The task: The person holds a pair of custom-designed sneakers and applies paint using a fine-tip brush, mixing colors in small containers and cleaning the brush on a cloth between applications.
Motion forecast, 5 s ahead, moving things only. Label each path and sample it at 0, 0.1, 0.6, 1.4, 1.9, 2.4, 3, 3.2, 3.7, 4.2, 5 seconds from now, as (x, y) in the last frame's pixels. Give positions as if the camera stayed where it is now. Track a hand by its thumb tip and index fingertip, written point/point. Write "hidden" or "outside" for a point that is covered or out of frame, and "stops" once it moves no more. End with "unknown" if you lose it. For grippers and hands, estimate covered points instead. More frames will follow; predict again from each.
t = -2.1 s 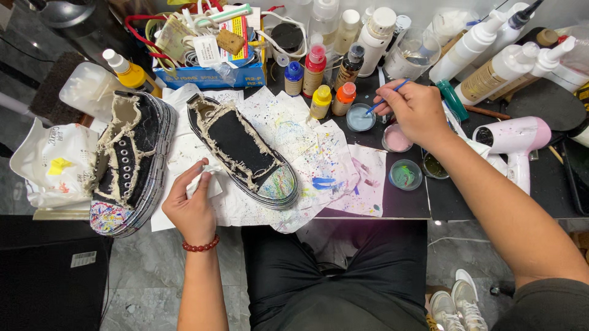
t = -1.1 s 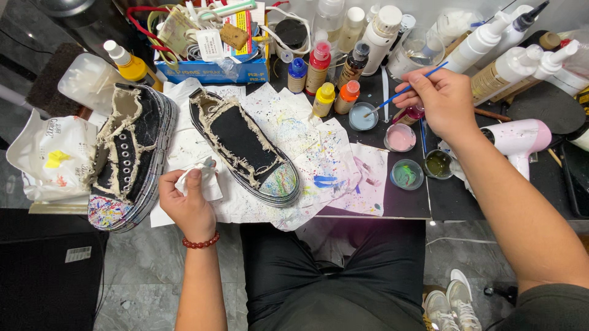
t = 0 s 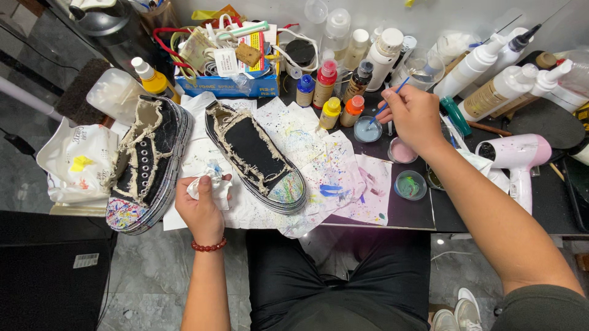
blue fine-tip paintbrush: (390, 99) (387, 103) (388, 103) (390, 102) (392, 103) (405, 107) (433, 149) (413, 191) (425, 219) (413, 211) (425, 219)
crumpled white tissue: (212, 187) (212, 188) (261, 220) (303, 234) (332, 226) (353, 199) (360, 185) (358, 185) (360, 203) (363, 206) (368, 221)
left hand: (204, 176)/(205, 180) (200, 177)/(203, 180) (256, 217)/(251, 198) (296, 230)/(297, 225) (330, 228)/(329, 218) (353, 210)/(348, 189) (356, 192)/(351, 174) (357, 197)/(350, 173) (355, 212)/(349, 185) (360, 218)/(353, 190) (349, 207)/(351, 193)
right hand: (385, 92)/(381, 99) (385, 94)/(382, 100) (386, 94)/(383, 100) (389, 91)/(383, 97) (398, 89)/(390, 91) (411, 98)/(402, 95) (446, 143)/(435, 136) (426, 187)/(415, 179) (436, 217)/(426, 209) (439, 208)/(425, 202) (449, 214)/(434, 210)

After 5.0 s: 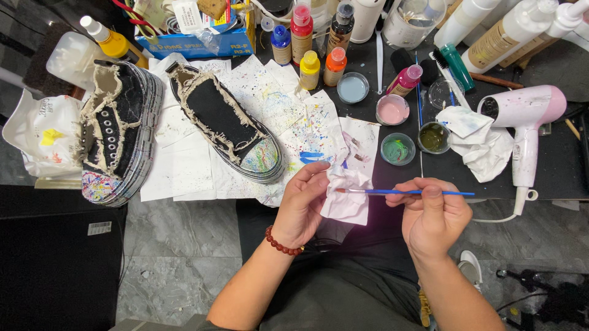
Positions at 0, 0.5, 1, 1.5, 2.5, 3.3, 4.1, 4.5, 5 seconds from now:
blue fine-tip paintbrush: (409, 192) (409, 194) (408, 195) (411, 198) (447, 183) (470, 123) (422, 91) (424, 95) (419, 93)
crumpled white tissue: (346, 195) (348, 210) (356, 226) (358, 238) (326, 219) (199, 175) (179, 136) stops
left hand: (325, 180)/(329, 164) (340, 198)/(335, 193) (344, 221)/(343, 202) (350, 228)/(329, 217) (316, 213)/(306, 204) (182, 176)/(174, 178) (169, 150)/(164, 151) (177, 155)/(170, 146) (186, 155)/(167, 141)
right hand: (435, 187)/(420, 181) (423, 187)/(411, 181) (409, 188)/(397, 185) (392, 204)/(382, 200) (455, 176)/(440, 172) (464, 120)/(462, 110) (417, 90)/(416, 84) (419, 93)/(416, 87) (415, 86)/(415, 84)

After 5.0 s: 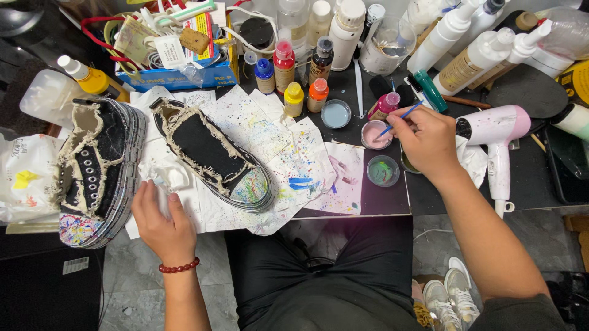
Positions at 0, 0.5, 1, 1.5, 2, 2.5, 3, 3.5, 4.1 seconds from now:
left hand: (171, 194)/(150, 182) (181, 205)/(159, 192) (189, 203)/(168, 191) (194, 204)/(181, 191) (192, 204)/(182, 193) (240, 227)/(229, 218) (254, 235)/(246, 227) (257, 232)/(247, 226) (264, 238)/(252, 230)
right hand: (393, 116)/(393, 113) (400, 117)/(399, 111) (394, 125)/(391, 114) (388, 120)/(389, 115) (394, 115)/(394, 111) (394, 119)/(394, 114) (400, 124)/(398, 114) (394, 128)/(393, 112) (402, 122)/(401, 114)

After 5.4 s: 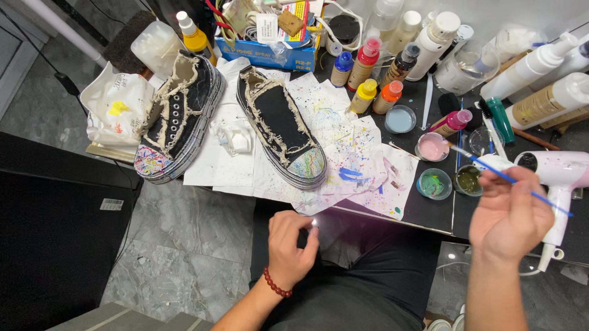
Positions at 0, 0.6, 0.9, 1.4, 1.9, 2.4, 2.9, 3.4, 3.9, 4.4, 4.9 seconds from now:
blue fine-tip paintbrush: (506, 177) (381, 248) (354, 244) (337, 238) (333, 230) (332, 225) (336, 210) (343, 228) (335, 218) (340, 227) (332, 217)
left hand: (315, 230)/(311, 219) (369, 242)/(372, 236) (352, 247)/(355, 242) (338, 245)/(333, 224) (334, 240)/(328, 218) (336, 232)/(326, 207) (337, 235)/(325, 224) (351, 249)/(336, 213) (336, 243)/(320, 220) (347, 246)/(332, 210) (343, 246)/(332, 214)
right hand: (516, 183)/(504, 176) (387, 260)/(389, 248) (365, 276)/(358, 255) (338, 251)/(333, 242) (339, 241)/(337, 257) (334, 237)/(331, 241) (337, 224)/(333, 224) (346, 240)/(338, 238) (334, 229)/(332, 226) (343, 242)/(339, 243) (336, 227)/(333, 233)

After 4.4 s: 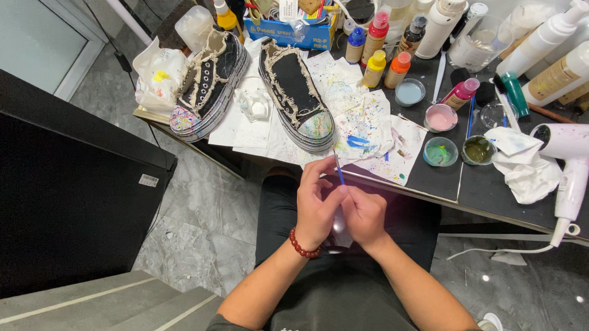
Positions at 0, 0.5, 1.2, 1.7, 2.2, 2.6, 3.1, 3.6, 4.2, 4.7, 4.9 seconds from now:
blue fine-tip paintbrush: (341, 178) (336, 174) (342, 174) (348, 172) (345, 160) (337, 172) (335, 159) (458, 145) (461, 154) (470, 159) (474, 160)
black frayed sneaker with paint-splattered toe: (295, 95) (295, 95) (295, 95) (295, 95) (295, 95) (295, 95) (295, 95) (295, 95) (295, 104) (289, 86) (291, 72)
left hand: (345, 189)/(335, 159) (341, 186)/(333, 159) (339, 183)/(334, 158) (345, 183)/(342, 152) (340, 191)/(338, 177) (332, 180)/(332, 154) (333, 189)/(326, 169) (267, 119)/(258, 105) (302, 50)/(282, 46) (285, 38)/(271, 45) (289, 24)/(274, 29)
right hand: (343, 191)/(340, 194) (339, 182)/(337, 189) (347, 186)/(341, 204) (352, 182)/(351, 204) (350, 168)/(346, 185) (341, 181)/(336, 189) (337, 174)/(335, 181) (461, 160)/(466, 156) (471, 170)/(473, 164) (481, 175)/(482, 169) (483, 176)/(485, 169)

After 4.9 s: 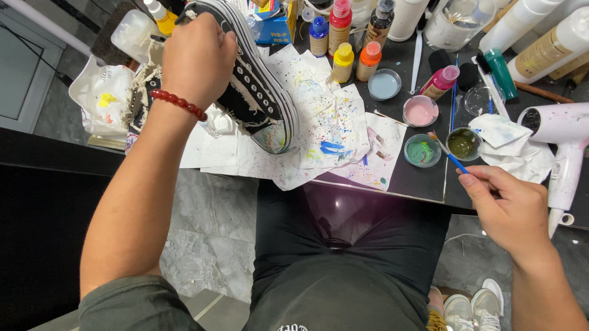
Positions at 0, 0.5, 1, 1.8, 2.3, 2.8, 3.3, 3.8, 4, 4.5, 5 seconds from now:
blue fine-tip paintbrush: (456, 161) (460, 144) (442, 101) (424, 103) (445, 100) (325, 194) (284, 190) (283, 180) (282, 179) (278, 192) (279, 176)
black frayed sneaker with paint-splattered toe: (248, 83) (254, 80) (278, 103) (278, 94) (271, 100) stops
left hand: (231, 35)/(215, 42) (256, 37)/(243, 35) (296, 60)/(294, 57) (223, 150)/(200, 137) (265, 170)/(216, 142) (250, 169)/(213, 153) (290, 201)/(272, 178) (293, 214)/(278, 202) (282, 207)/(267, 196) (278, 212)/(263, 181) (294, 230)/(276, 209)
right hand: (466, 178)/(467, 170) (475, 158)/(476, 149) (465, 106)/(463, 105) (443, 100)/(449, 103) (466, 112)/(463, 106) (328, 208)/(327, 202) (289, 203)/(285, 200) (288, 192)/(286, 197) (287, 193)/(284, 196) (280, 203)/(276, 200) (279, 188)/(281, 191)

